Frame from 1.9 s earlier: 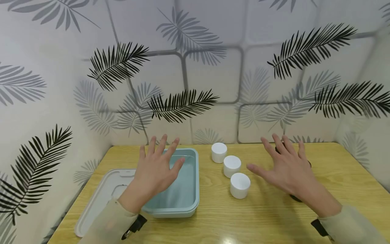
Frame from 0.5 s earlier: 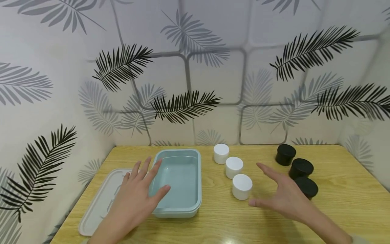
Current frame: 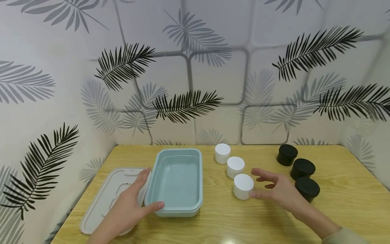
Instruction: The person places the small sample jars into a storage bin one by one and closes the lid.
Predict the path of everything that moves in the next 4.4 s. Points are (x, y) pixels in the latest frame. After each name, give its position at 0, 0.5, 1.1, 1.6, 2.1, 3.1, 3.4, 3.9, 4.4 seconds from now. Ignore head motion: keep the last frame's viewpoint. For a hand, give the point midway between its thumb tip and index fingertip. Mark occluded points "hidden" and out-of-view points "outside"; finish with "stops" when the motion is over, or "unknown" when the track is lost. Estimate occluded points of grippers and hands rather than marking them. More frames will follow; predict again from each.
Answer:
small white jar: (243, 186) (243, 186) (243, 186) (243, 186) (240, 183) (185, 154) (177, 156) (171, 159) (170, 164)
left hand: (160, 179) (159, 187) stops
right hand: (246, 174) (243, 176) (241, 178) (241, 177) (236, 174) (185, 150) (179, 150) (173, 153) (173, 157)

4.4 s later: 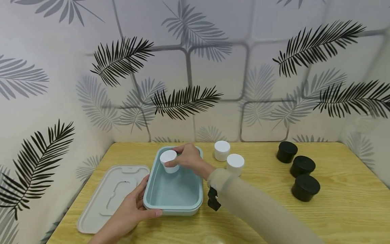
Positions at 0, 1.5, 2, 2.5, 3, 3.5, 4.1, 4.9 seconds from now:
right hand: (172, 154) (182, 145) (222, 149) (238, 155) (236, 157) (234, 158) (233, 158) (229, 158)

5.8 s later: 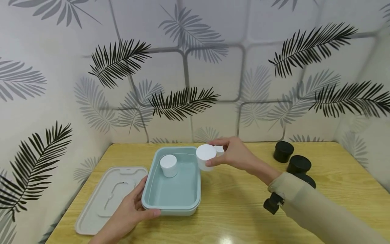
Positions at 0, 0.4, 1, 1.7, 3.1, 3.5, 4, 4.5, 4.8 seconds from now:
small white jar: (206, 157) (189, 159) (175, 166) (168, 171) (165, 176) (165, 178) (167, 180) stops
right hand: (206, 151) (190, 154) (176, 160) (170, 163) (166, 169) (166, 170) (169, 171) (172, 163) (196, 147)

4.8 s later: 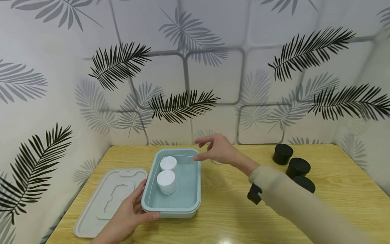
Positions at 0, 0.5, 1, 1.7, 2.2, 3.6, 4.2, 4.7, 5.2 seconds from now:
small white jar: (218, 162) (218, 162) (218, 154) (217, 156) (216, 157) (168, 184) (161, 193) stops
right hand: (195, 149) (221, 145) (219, 148) (217, 150) (215, 151) (171, 176) (164, 184) (164, 186) (164, 187)

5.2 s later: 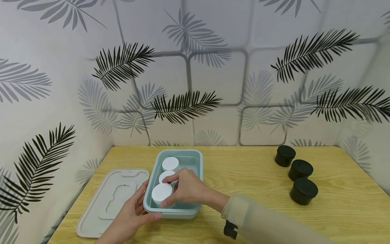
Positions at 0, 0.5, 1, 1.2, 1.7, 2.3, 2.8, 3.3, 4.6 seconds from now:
small black jar: (304, 191) (304, 191) (304, 191) (304, 191) (304, 191) (304, 191) (304, 191) (305, 191) (247, 169)
right hand: (166, 188) (167, 189) (178, 182) (199, 176) (275, 173) (304, 180) (300, 181) (296, 181) (243, 161)

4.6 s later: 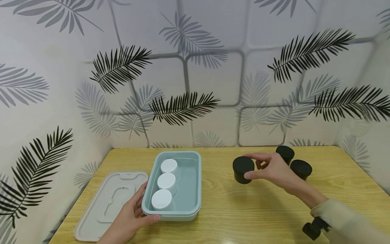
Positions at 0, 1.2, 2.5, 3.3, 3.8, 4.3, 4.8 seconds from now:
small black jar: (244, 169) (187, 157) (186, 165) (188, 169) stops
right hand: (241, 161) (188, 151) (186, 158) (186, 159) (187, 162) (190, 155) (256, 155)

